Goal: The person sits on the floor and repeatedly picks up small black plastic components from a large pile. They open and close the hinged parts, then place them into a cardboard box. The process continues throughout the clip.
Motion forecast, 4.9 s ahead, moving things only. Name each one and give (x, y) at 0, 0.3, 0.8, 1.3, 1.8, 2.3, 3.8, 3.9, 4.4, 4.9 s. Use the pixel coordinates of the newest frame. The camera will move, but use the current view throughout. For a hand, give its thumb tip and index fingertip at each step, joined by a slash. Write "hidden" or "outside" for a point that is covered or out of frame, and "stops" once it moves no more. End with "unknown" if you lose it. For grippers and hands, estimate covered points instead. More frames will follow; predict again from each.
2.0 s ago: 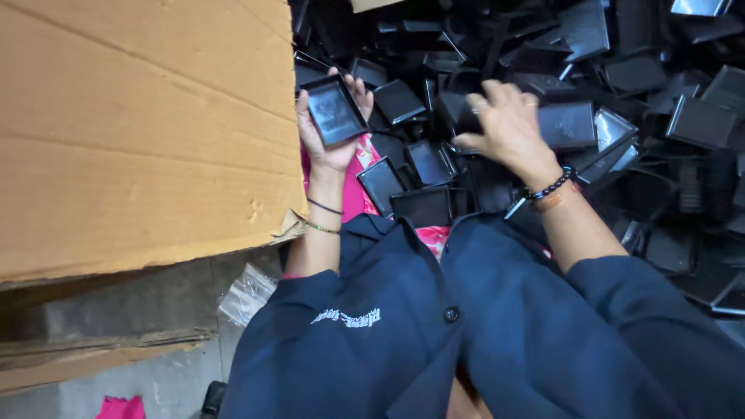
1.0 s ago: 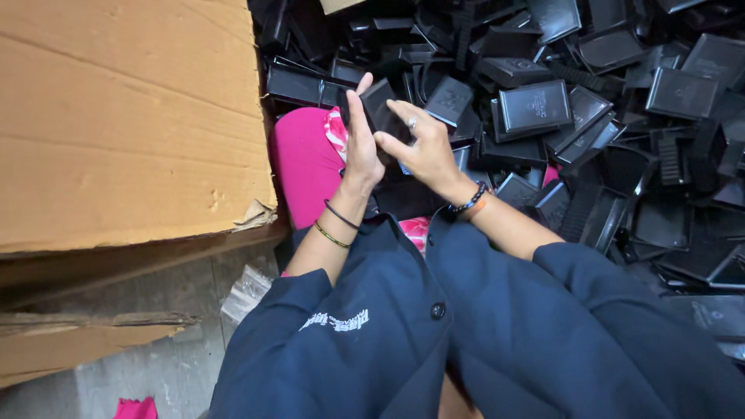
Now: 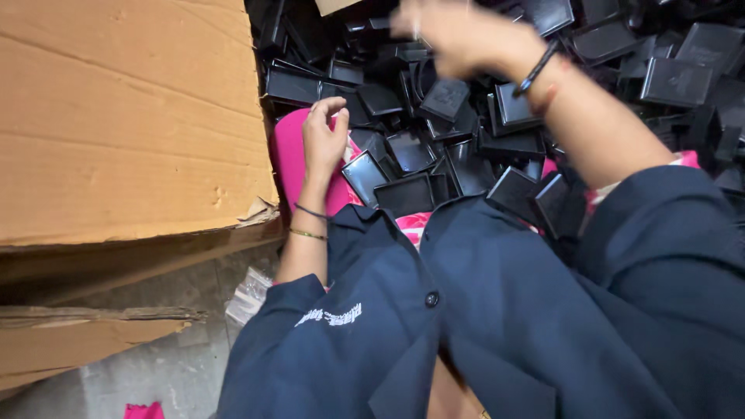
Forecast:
black plastic tray half: (382, 99) (382, 95) (380, 83) (385, 149) (392, 147) (392, 148) hidden hidden hidden hidden
ribbed black plastic lid: (445, 99) (433, 106) (474, 109) (402, 126) (403, 135) (427, 121) hidden hidden hidden hidden
left hand: (345, 111)/(341, 103) (387, 97)/(374, 71) (405, 94)/(371, 55) (369, 115)/(410, 122) (363, 114)/(418, 117) (334, 113)/(383, 95) (290, 96)/(282, 95) (296, 91)/(288, 89) (306, 33)/(294, 32) (334, 1)/(283, 13)
right hand: (436, 56)/(390, 29) (459, 118)/(417, 99) (466, 144)/(493, 64) (413, 161)/(407, 105) (408, 178)/(401, 126) (419, 135)/(425, 97) (334, 22)/(353, 10) (310, 73)/(334, 59) (359, 89)/(373, 88) (449, 118)/(455, 95)

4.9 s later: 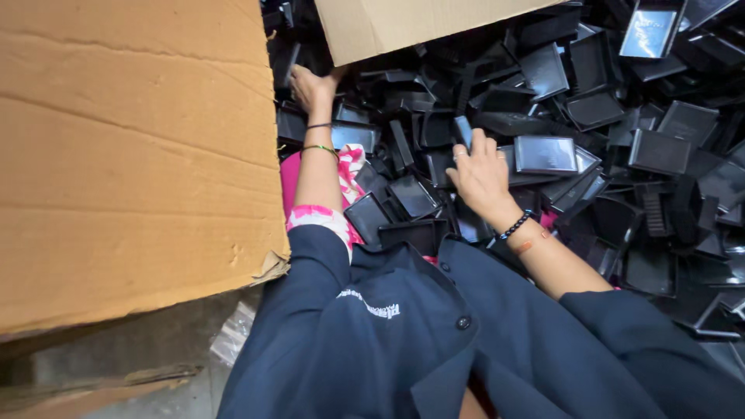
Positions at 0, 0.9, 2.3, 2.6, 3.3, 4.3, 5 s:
black plastic tray half: (286, 64) (384, 171) (386, 105) hidden hidden hidden hidden
black plastic case lid: (462, 132) (396, 164) (398, 103) hidden hidden hidden hidden
black plastic tray half: hidden hidden hidden hidden (391, 129) (400, 173) hidden
ribbed black lid with logo: (545, 155) (545, 155) (545, 155) (533, 138) (501, 95) (415, 172) hidden
left hand: (351, 57)/(301, 63) (376, 147)/(381, 123) (384, 153)/(374, 123) (450, 119)/(446, 96) (400, 145)/(390, 115) (368, 154)/(396, 153) (407, 118)/(395, 111)
right hand: (455, 172)/(461, 152) (399, 171)/(406, 145) (430, 136)/(434, 114) (424, 41)/(427, 37) (487, 130)/(505, 99) (413, 210)/(424, 176) unknown

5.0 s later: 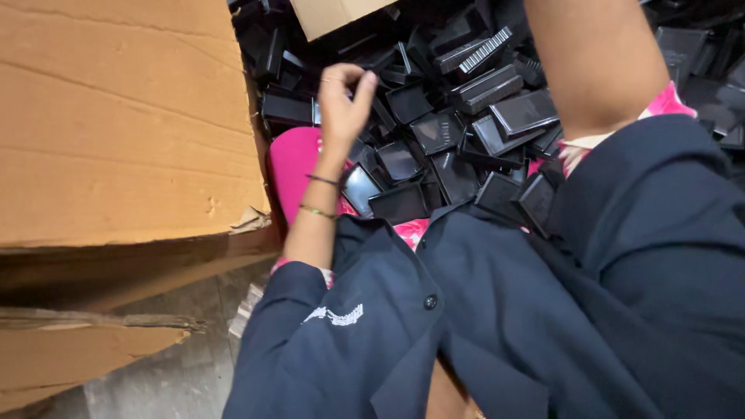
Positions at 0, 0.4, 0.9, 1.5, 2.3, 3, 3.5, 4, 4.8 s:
black plastic tray half: hidden (410, 57) (374, 128) (368, 140) (381, 150) hidden hidden hidden hidden
ribbed black lid with lettering: hidden hidden (463, 138) (439, 115) (392, 146) hidden hidden hidden hidden
black plastic case half with logo: hidden hidden hidden hidden (436, 137) (436, 137) (436, 137) (441, 135) (386, 138)
ribbed black plastic lid: hidden hidden hidden hidden hidden (493, 96) (477, 75) (501, 82) (410, 124)
left hand: (371, 71)/(360, 68) (413, 76)/(414, 66) (364, 144)/(367, 113) (362, 123)/(358, 100) (349, 124)/(372, 131) (345, 122)/(350, 123) (383, 128)/(377, 127) (440, 160)/(431, 118) (355, 106)/(385, 93)

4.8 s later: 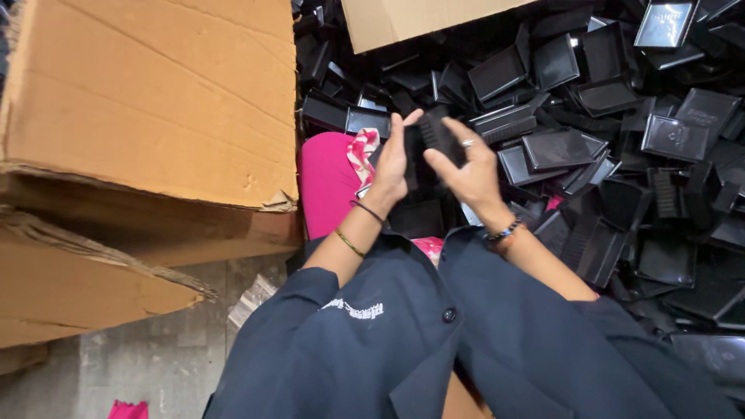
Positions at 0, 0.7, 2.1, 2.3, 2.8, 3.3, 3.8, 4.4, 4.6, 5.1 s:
black plastic case half with logo: (414, 151) (408, 167) hidden hidden hidden hidden hidden hidden hidden hidden
ribbed black plastic lid: (440, 140) (419, 163) hidden hidden hidden hidden hidden hidden hidden hidden
black plastic tray half: hidden hidden hidden hidden (410, 161) (410, 161) (404, 155) (408, 140) (401, 137) (394, 150)
ribbed black plastic lid: hidden hidden hidden hidden (462, 136) (450, 132) (442, 120) (447, 112) (423, 134) (410, 145)
left hand: (391, 116)/(420, 110) (385, 130)/(415, 129) (407, 141)/(404, 141) (428, 163)/(413, 144) (425, 147)/(410, 130) (418, 139)/(401, 123) (400, 129)/(386, 116) (398, 123)/(407, 119) (391, 118)/(400, 114) (361, 115)/(393, 106)
right hand: (430, 158)/(448, 124) (410, 179)/(419, 150) (454, 6)/outside (459, 119)/(481, 77) (462, 161)/(465, 124) (455, 163)/(461, 126) (442, 140)/(453, 111) (446, 136)/(455, 120) (427, 157)/(432, 138) (409, 172)/(420, 145)

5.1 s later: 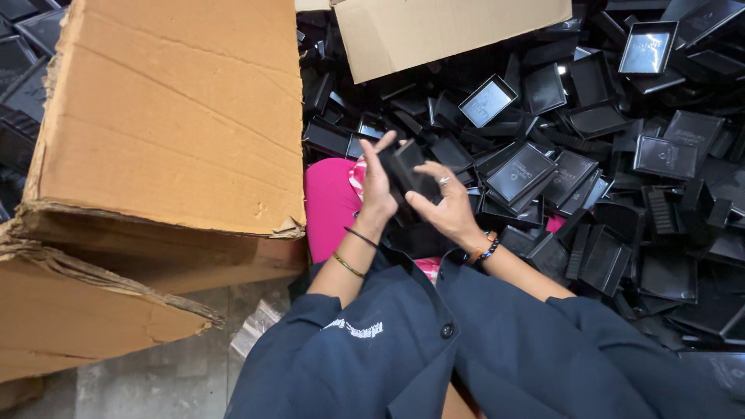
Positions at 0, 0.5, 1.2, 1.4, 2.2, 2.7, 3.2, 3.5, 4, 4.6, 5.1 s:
black plastic tray half: (396, 175) (405, 175) (403, 176) (402, 169) (414, 183) (400, 197) hidden hidden hidden hidden hidden
ribbed black plastic lid: (412, 170) (412, 175) (410, 175) (408, 168) (417, 179) (402, 193) hidden hidden hidden hidden hidden
black plastic lid with logo: (520, 175) (520, 175) (520, 175) (520, 175) (520, 175) (520, 175) (520, 175) (520, 175) (517, 142) (526, 147) (542, 118)
left hand: (364, 143)/(394, 133) (413, 162)/(400, 140) (418, 169)/(396, 146) (413, 164)/(392, 140) (405, 169)/(399, 165) (405, 191)/(386, 185) (432, 224)/(422, 189) (454, 258)/(459, 208) (432, 253)/(454, 216) (446, 221)/(455, 197) (447, 172)/(455, 151)
right hand: (411, 196)/(422, 169) (411, 202)/(416, 174) (412, 202)/(418, 179) (415, 195)/(416, 171) (431, 180)/(430, 171) (411, 218)/(413, 187) (454, 46)/(462, 9) (459, 237)/(459, 207) (477, 238)/(466, 193) (467, 245)/(467, 193) (475, 190)/(464, 149)

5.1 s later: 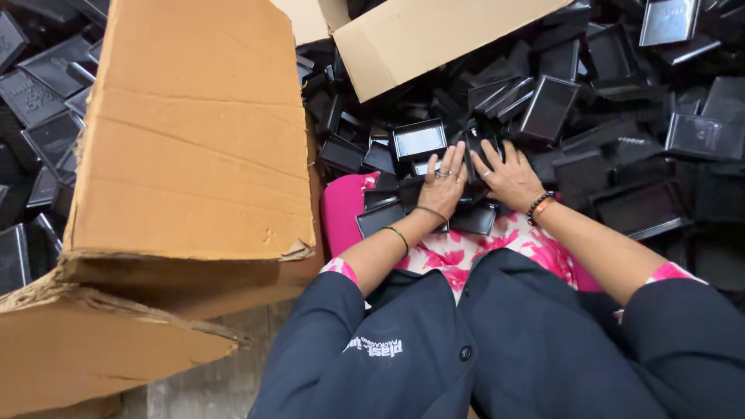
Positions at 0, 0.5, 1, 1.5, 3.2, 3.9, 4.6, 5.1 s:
black plastic tray half: hidden hidden hidden hidden (454, 124) (414, 159) (444, 102) (422, 124)
black plastic case lid: hidden hidden hidden hidden hidden hidden (488, 95) (433, 121)
black plastic lid with logo: (549, 111) (555, 71) hidden hidden hidden hidden hidden hidden
left hand: (458, 177)/(464, 155) (437, 138)/(445, 100) (433, 131)/(424, 89) (546, 246)/(559, 193) (475, 123)/(453, 96) (404, 132)/(403, 130) (442, 105)/(447, 106) (396, 92)/(422, 93)
right hand: (490, 192)/(472, 152) (463, 140)/(442, 87) (464, 131)/(454, 86) (579, 271)/(599, 225) (541, 59)/(558, 48) (524, 152)/(531, 130) (456, 106)/(463, 85) (429, 142)/(433, 114)

